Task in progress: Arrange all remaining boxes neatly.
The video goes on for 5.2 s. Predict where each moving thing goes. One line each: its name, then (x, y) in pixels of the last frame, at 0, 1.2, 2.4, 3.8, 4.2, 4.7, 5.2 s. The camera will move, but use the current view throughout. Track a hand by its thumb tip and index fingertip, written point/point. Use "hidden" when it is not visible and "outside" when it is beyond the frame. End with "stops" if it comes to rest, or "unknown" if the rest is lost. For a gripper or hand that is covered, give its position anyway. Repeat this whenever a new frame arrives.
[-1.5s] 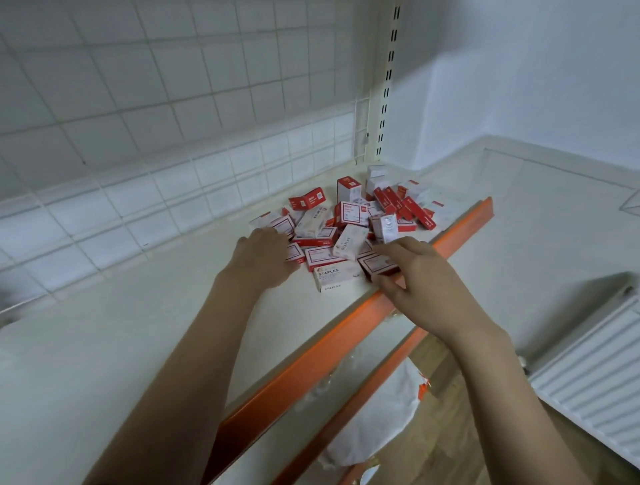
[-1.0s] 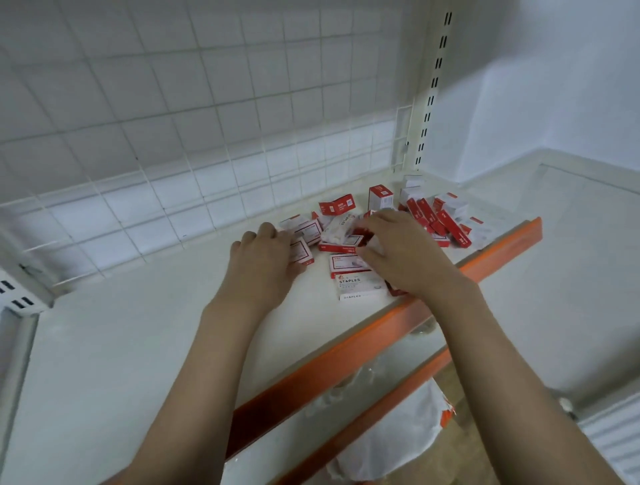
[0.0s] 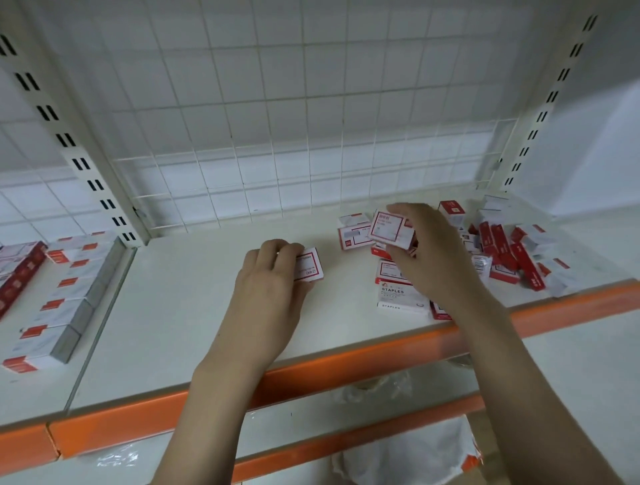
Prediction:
flat red and white staple box: (306, 265) outside outside outside outside outside outside
thick red and white clip box: (392, 229) (9, 367) outside outside outside outside outside
left hand: (310, 275)/(299, 253) outside outside outside outside outside outside
right hand: (390, 244)/(389, 204) (28, 386)/outside outside outside outside outside outside

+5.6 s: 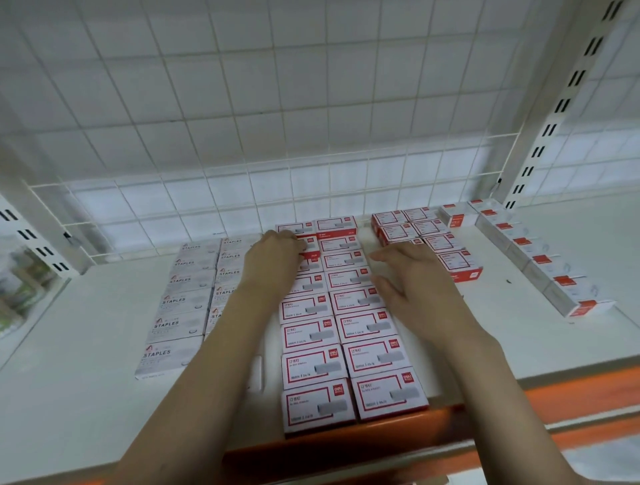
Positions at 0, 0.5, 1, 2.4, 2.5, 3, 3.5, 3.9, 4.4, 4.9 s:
flat red and white staple box: (305, 246) (308, 247) (286, 244) stops
left hand: (300, 248)/(304, 244) (327, 258)/(329, 235) (553, 295)/(543, 266) outside outside outside outside outside outside outside
right hand: (374, 273)/(369, 250) (401, 289)/(397, 271) (607, 322)/(595, 293) outside outside outside outside outside outside outside

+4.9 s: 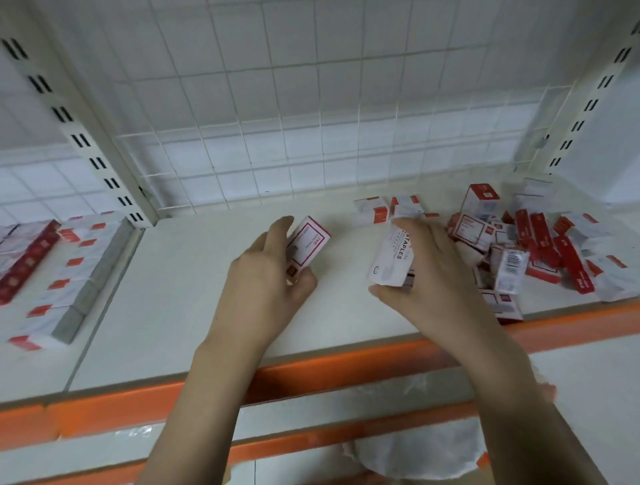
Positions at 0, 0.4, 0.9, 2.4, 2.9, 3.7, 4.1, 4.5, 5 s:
flat red and white staple box: (306, 243) (193, 291) outside outside outside outside outside outside outside
white STAPLES box: (392, 256) (316, 273) (147, 292) (21, 294) outside outside outside outside outside
left hand: (305, 267)/(294, 216) (201, 305)/(195, 244) (18, 332)/outside outside outside outside outside outside outside
right hand: (373, 289)/(391, 220) (326, 298)/(285, 239) (116, 310)/(101, 267) outside outside outside outside outside outside

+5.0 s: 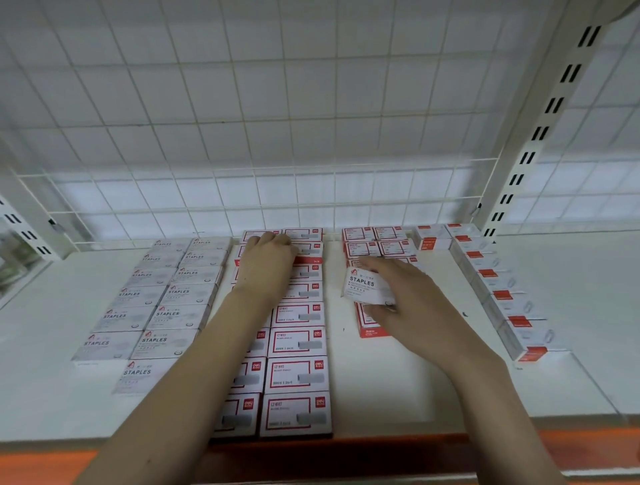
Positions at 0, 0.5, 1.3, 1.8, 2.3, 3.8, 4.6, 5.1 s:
white STAPLES box: (368, 285) (326, 290) (70, 374) (64, 389) (79, 381) hidden hidden hidden
left hand: (285, 254)/(298, 242) (244, 275)/(250, 251) (41, 358)/(53, 333) (57, 369)/(68, 341) (54, 361)/(68, 335) outside outside outside
right hand: (367, 299)/(354, 253) (319, 306)/(311, 264) (64, 393)/(62, 338) (62, 411)/(81, 378) (87, 398)/(98, 369) outside outside outside

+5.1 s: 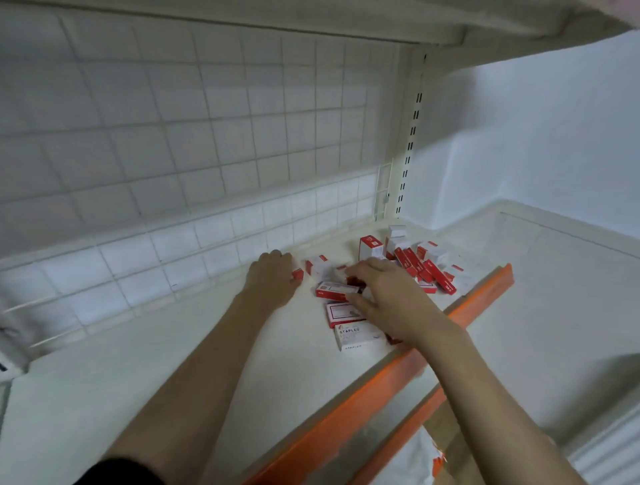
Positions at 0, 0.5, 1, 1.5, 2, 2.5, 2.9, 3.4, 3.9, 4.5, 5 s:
white and orange paper clip box: (294, 274) (255, 280) (259, 302) (297, 324) (218, 424) outside hidden hidden outside hidden outside
white and orange paper clip box: (318, 265) (315, 264) (300, 246) (360, 297) (318, 326) (59, 466) outside outside outside outside outside
left hand: (300, 268)/(288, 264) (264, 287)/(248, 256) (266, 311)/(251, 278) (303, 333)/(288, 298) (246, 403)/(214, 360) outside outside outside outside outside outside
right hand: (347, 292)/(342, 267) (297, 273)/(334, 269) (292, 254)/(312, 241) (359, 319)/(356, 278) (316, 360)/(314, 307) outside/(21, 453) outside outside outside outside outside

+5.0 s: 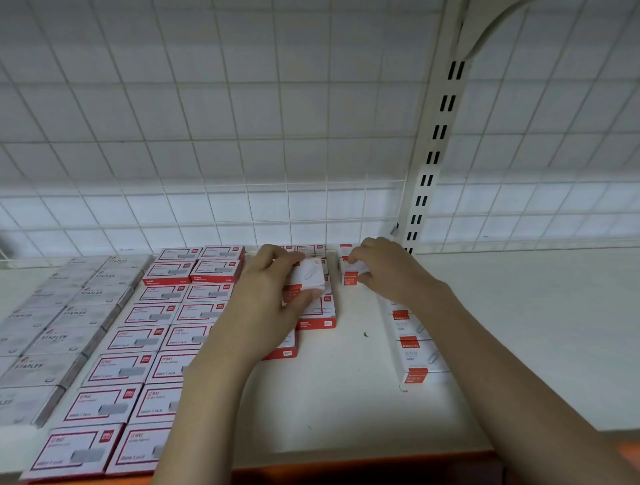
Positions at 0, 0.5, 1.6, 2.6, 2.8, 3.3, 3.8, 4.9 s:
white and orange paper clip box: (305, 277) (367, 275) (367, 286) hidden hidden hidden hidden hidden
left hand: (317, 289)/(305, 253) (373, 283)/(363, 264) (366, 284)/(369, 268) outside outside outside outside outside
right hand: (358, 268)/(344, 252) (413, 283)/(408, 265) (421, 303)/(421, 286) outside outside outside outside outside

